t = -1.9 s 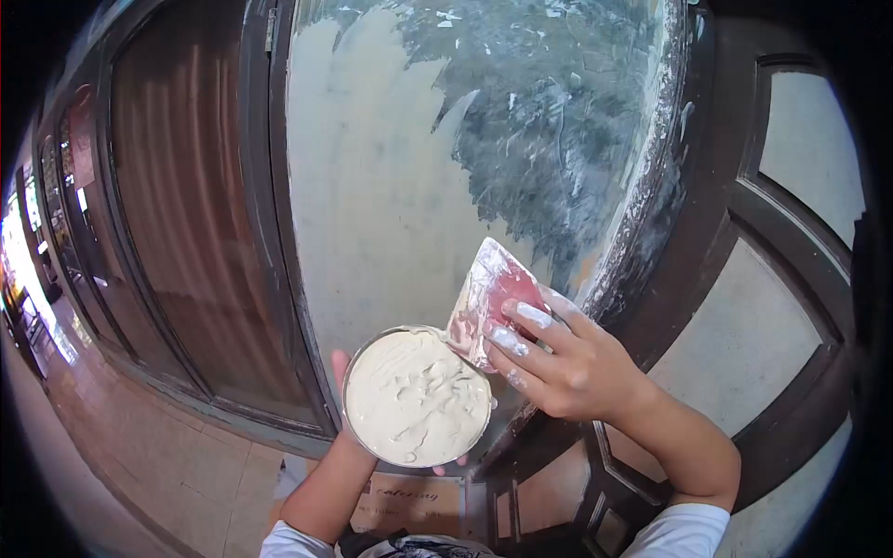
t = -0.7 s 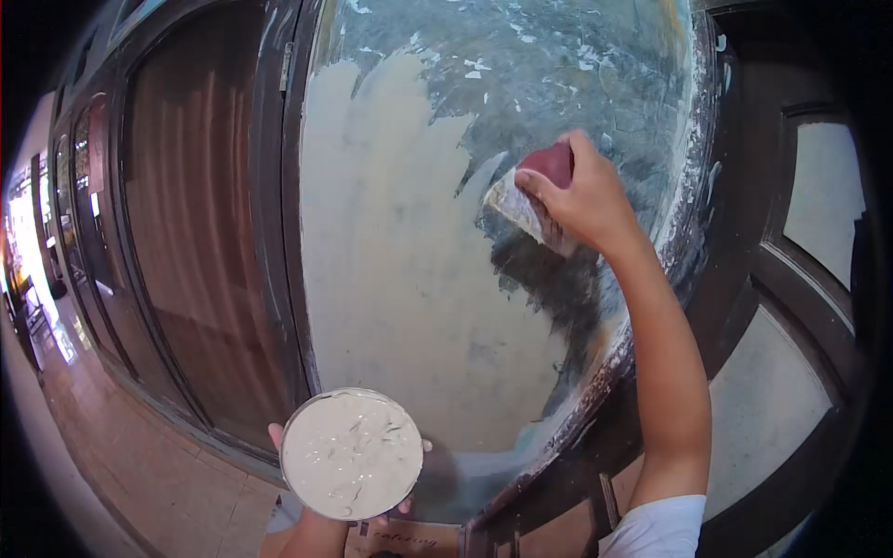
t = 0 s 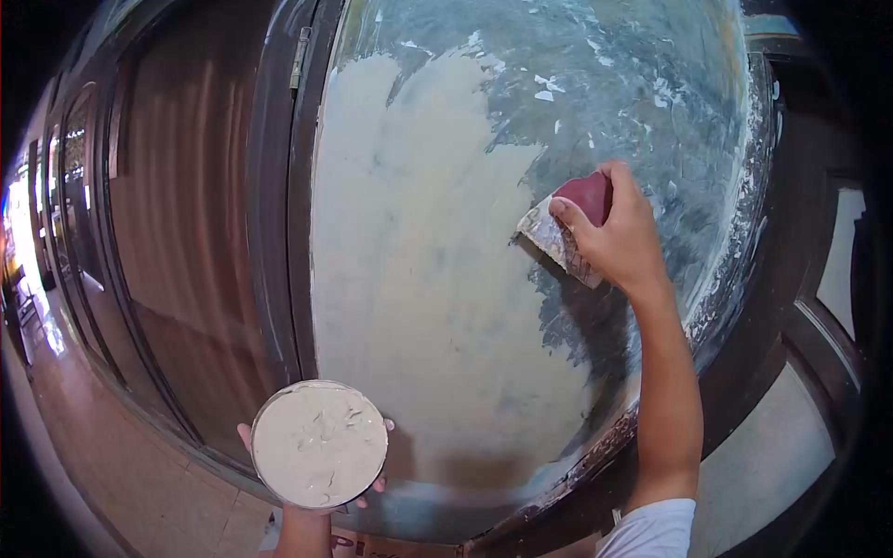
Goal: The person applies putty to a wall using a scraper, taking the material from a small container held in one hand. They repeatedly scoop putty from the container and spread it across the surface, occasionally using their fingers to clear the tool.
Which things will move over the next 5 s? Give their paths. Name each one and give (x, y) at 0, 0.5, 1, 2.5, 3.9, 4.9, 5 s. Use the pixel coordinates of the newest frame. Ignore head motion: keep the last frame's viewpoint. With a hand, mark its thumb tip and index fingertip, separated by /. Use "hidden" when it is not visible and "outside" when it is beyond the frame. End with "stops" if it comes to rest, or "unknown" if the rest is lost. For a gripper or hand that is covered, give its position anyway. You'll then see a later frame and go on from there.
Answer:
round container of putty: (320, 444) (316, 441) (299, 449) (305, 446) (294, 452) (287, 452) (287, 454)
red putty scraper: (569, 226) (570, 230) (571, 220) (593, 219) (541, 245) (582, 231) (607, 228)
left hand: (238, 420)/(339, 389) (242, 411)/(333, 388) (230, 428)/(314, 401) (233, 423)/(314, 395) (224, 436)/(301, 406) (215, 435)/(294, 404) (216, 437)/(294, 407)
right hand: (557, 201)/(596, 175) (556, 207)/(591, 190) (559, 192)/(598, 182) (585, 187)/(623, 187) (529, 231)/(570, 202) (574, 202)/(616, 197) (590, 209)/(629, 203)

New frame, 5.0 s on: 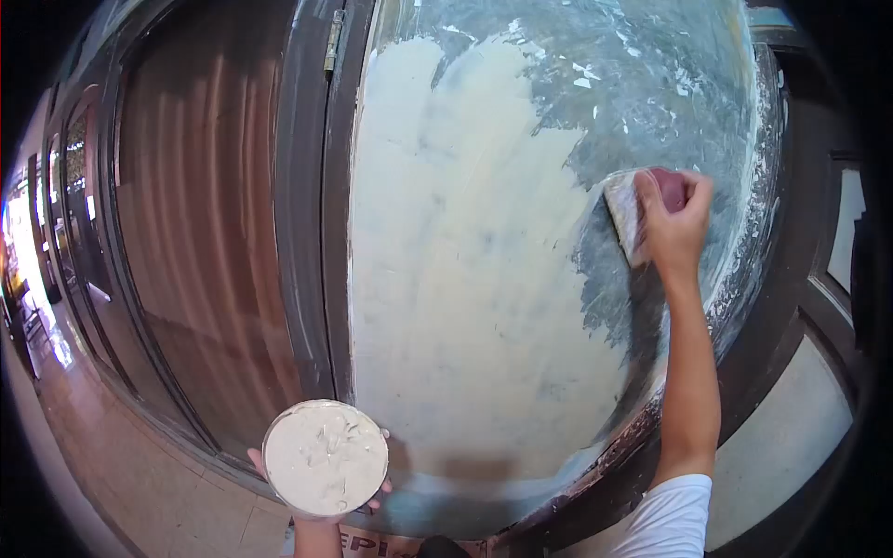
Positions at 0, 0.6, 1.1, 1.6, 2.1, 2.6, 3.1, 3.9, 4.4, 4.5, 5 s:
round container of putty: (325, 458) (316, 461) (305, 465) (300, 471) (305, 473) (310, 475) (322, 478) (332, 474) stops
red putty scraper: (642, 209) (648, 205) (589, 246) (637, 194) (578, 253) (639, 197) (577, 250) (613, 212) (572, 259) (587, 241) (592, 276)
left hand: (246, 444)/(332, 406) (237, 451)/(321, 410) (229, 460)/(310, 417) (226, 462)/(303, 420) (228, 466)/(304, 425) (232, 469)/(316, 427) (243, 469)/(327, 430) (255, 463)/(343, 426) stops
right hand: (627, 190)/(660, 186) (649, 170)/(685, 177) (572, 232)/(616, 211) (623, 174)/(657, 177) (572, 226)/(613, 204) (641, 157)/(674, 168) (566, 230)/(608, 208) (610, 179)/(647, 181) (573, 230)/(617, 214) (569, 232)/(613, 208) (587, 258)/(624, 238)

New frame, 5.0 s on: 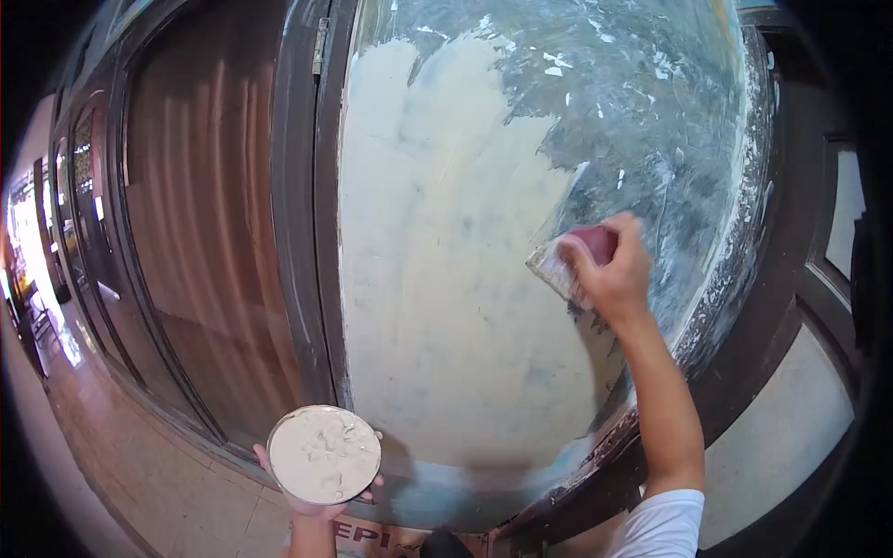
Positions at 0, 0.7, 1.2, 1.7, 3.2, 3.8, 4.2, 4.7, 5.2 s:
round container of putty: (324, 455) (346, 453) (415, 457) (453, 447) (485, 444) (440, 434) (434, 426) (419, 426) (421, 424)
red putty scraper: (572, 259) (578, 275) (548, 363) (557, 383) (602, 330) (572, 257) (573, 254) (592, 239) (588, 237)
left hand: (251, 441)/(332, 409) (273, 433)/(363, 409) (331, 419)/(419, 399) (359, 402)/(454, 383) (389, 408)/(490, 388) (343, 406)/(450, 381) (338, 398)/(443, 370) (321, 401)/(424, 368) (326, 397)/(429, 370)
right hand: (567, 241)/(604, 222) (578, 241)/(609, 224) (548, 342)/(563, 309) (568, 437)/(552, 432) (622, 344)/(616, 325) (569, 249)/(591, 222) (570, 243)/(591, 216) (591, 221)/(617, 202) (582, 222)/(611, 202)

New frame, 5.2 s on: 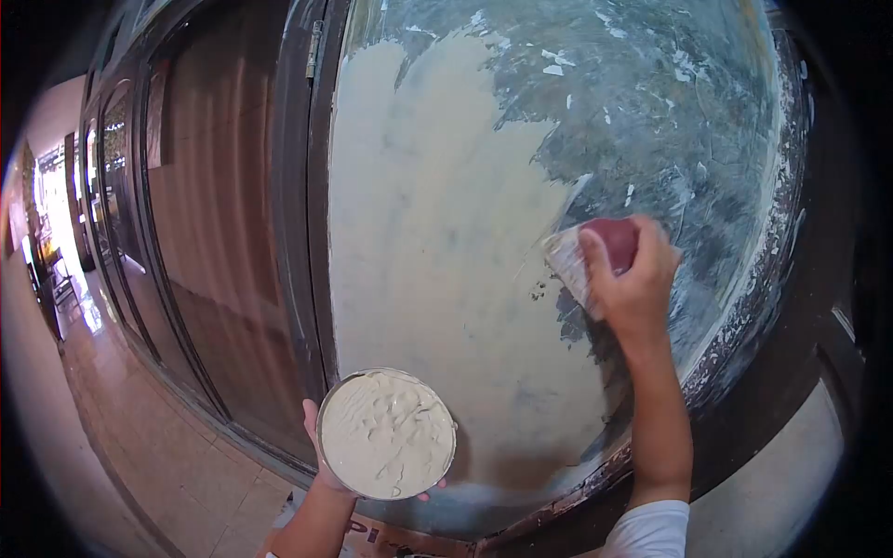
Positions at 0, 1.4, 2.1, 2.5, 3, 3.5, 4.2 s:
round container of putty: (386, 434) (368, 442) (366, 449) (364, 462) (392, 485) (416, 522) (362, 528)
red putty scraper: (587, 259) (568, 303) (603, 269) (588, 295) (514, 425) (477, 503) (431, 534)
left hand: (300, 394)/(402, 382) (281, 406)/(377, 387) (281, 417)/(377, 399) (277, 430)/(371, 409) (311, 453)/(409, 443) (348, 491)/(432, 489) (316, 479)/(386, 506)
right hand: (581, 242)/(617, 221) (567, 295)/(599, 273) (589, 265)/(623, 253) (594, 274)/(629, 260) (503, 403)/(528, 373) (459, 480)/(469, 482) (431, 510)/(426, 511)

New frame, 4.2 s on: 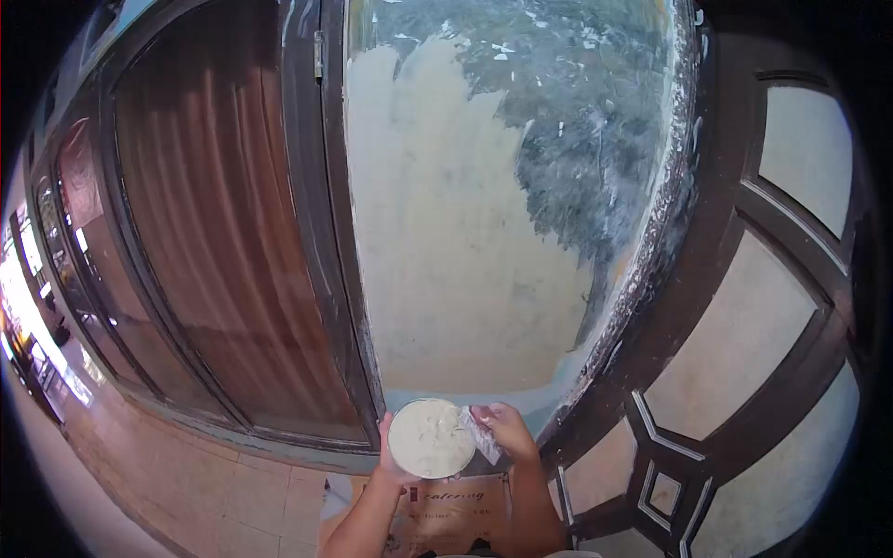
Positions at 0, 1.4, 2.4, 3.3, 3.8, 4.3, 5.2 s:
round container of putty: (431, 438) (481, 385) (470, 391) (468, 390) (483, 388) (487, 393) (483, 397)
red putty scraper: (483, 431) (545, 390) (542, 383) (606, 255) (603, 252) (602, 244) (610, 233)
left hand: (379, 409)/(444, 410) (432, 359)/(501, 364) (421, 369)/(485, 364) (418, 376)/(477, 363) (431, 378)/(489, 360) (437, 381)/(493, 363) (430, 386)/(488, 367)
right hand: (476, 408)/(472, 413) (552, 413)/(543, 405) (547, 391)/(549, 380) (605, 249)/(616, 227) (602, 248)/(613, 228) (597, 245)/(607, 225) (605, 226)/(625, 213)

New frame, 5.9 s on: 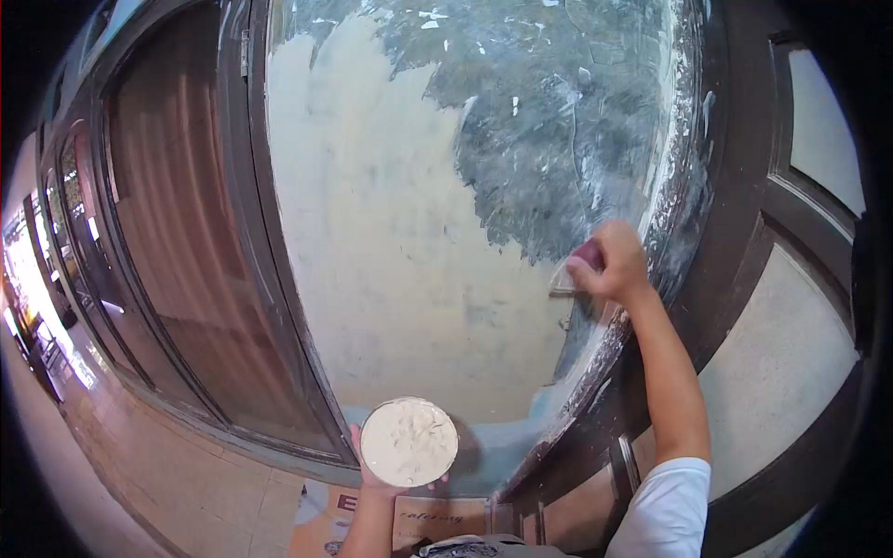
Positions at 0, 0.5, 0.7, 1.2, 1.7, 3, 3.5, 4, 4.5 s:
red putty scraper: (576, 269) (595, 233) (567, 281) (600, 228) (581, 238) (565, 306) (568, 306) (589, 257) (586, 252)
right hand: (569, 264)/(591, 248) (577, 231)/(603, 227) (554, 285)/(576, 263) (599, 208)/(621, 206) (578, 225)/(599, 220) (560, 303)/(574, 281) (557, 306)/(571, 285) (574, 274)/(594, 259) (597, 227)/(614, 227)

